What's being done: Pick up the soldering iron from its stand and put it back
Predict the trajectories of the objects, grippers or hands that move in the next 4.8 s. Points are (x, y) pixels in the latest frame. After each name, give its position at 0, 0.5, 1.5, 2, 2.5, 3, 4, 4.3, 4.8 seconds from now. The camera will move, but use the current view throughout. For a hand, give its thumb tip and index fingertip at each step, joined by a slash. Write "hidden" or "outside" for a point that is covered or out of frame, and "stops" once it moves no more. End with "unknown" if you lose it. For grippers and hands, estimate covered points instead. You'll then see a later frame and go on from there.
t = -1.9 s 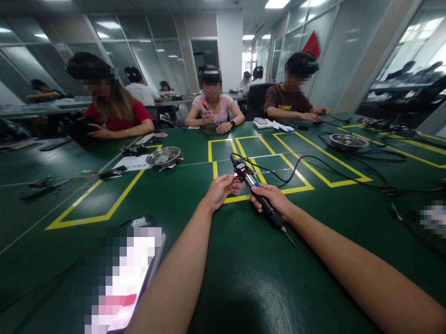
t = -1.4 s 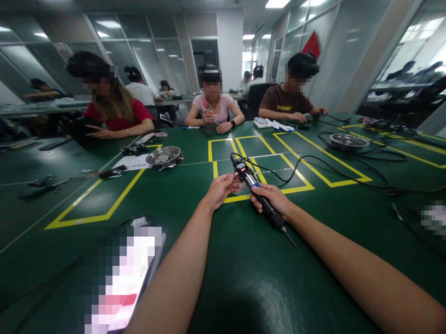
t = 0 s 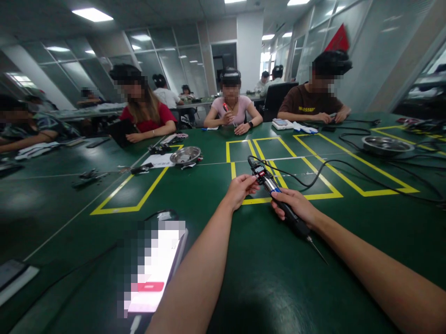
black and silver corded soldering iron: (284, 206) (281, 208) (281, 208) (281, 205) (282, 207) (282, 207) (300, 200) (379, 174) (392, 173)
left hand: (256, 178)/(255, 181) (255, 178)/(254, 183) (255, 176)/(252, 181) (256, 175)/(252, 181) (255, 177)/(251, 182) (256, 177)/(253, 182) (275, 186)/(268, 181) (268, 185)/(265, 180) (266, 183)/(266, 182)
right hand: (275, 195)/(274, 198) (272, 196)/(271, 198) (270, 195)/(271, 204) (271, 194)/(270, 200) (271, 195)/(266, 200) (272, 195)/(269, 199) (291, 186)/(288, 189) (354, 173)/(364, 175) (386, 171)/(386, 174)

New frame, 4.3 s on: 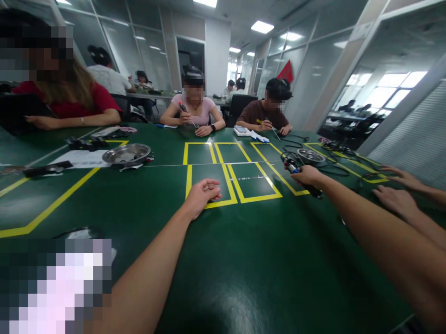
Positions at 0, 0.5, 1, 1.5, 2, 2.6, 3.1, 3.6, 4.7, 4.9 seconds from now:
black and silver corded soldering iron: (305, 178) (312, 178) (305, 177) (234, 214) (235, 215) (239, 216) (239, 214) (238, 216) (311, 182) (319, 178)
left hand: (220, 189)/(218, 184) (218, 187)/(219, 186) (218, 189)/(215, 190) (211, 182)/(216, 188) (210, 184)/(213, 190) (214, 188)/(214, 189) (214, 187)/(209, 190) (214, 187)/(208, 191) (213, 189)/(213, 187) (214, 189)/(214, 187)
right hand: (290, 177)/(296, 180) (309, 176)/(309, 178) (295, 178)/(300, 176) (222, 203)/(223, 209) (227, 203)/(226, 205) (230, 204)/(227, 206) (231, 205)/(224, 204) (229, 206)/(222, 204) unknown

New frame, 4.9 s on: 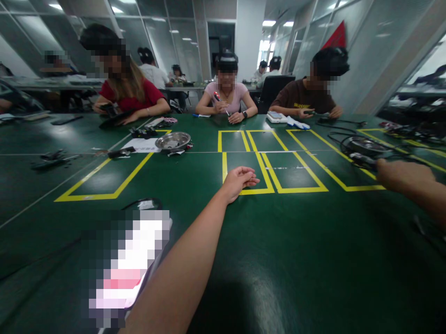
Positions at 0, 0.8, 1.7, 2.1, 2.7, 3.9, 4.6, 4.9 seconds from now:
black and silver corded soldering iron: (387, 170) (375, 171) (282, 202) (281, 202) (285, 200) stops
right hand: (378, 172)/(382, 173) (367, 175)/(371, 175) (273, 190)/(267, 191) (273, 189)/(269, 193) (276, 187)/(272, 190) stops

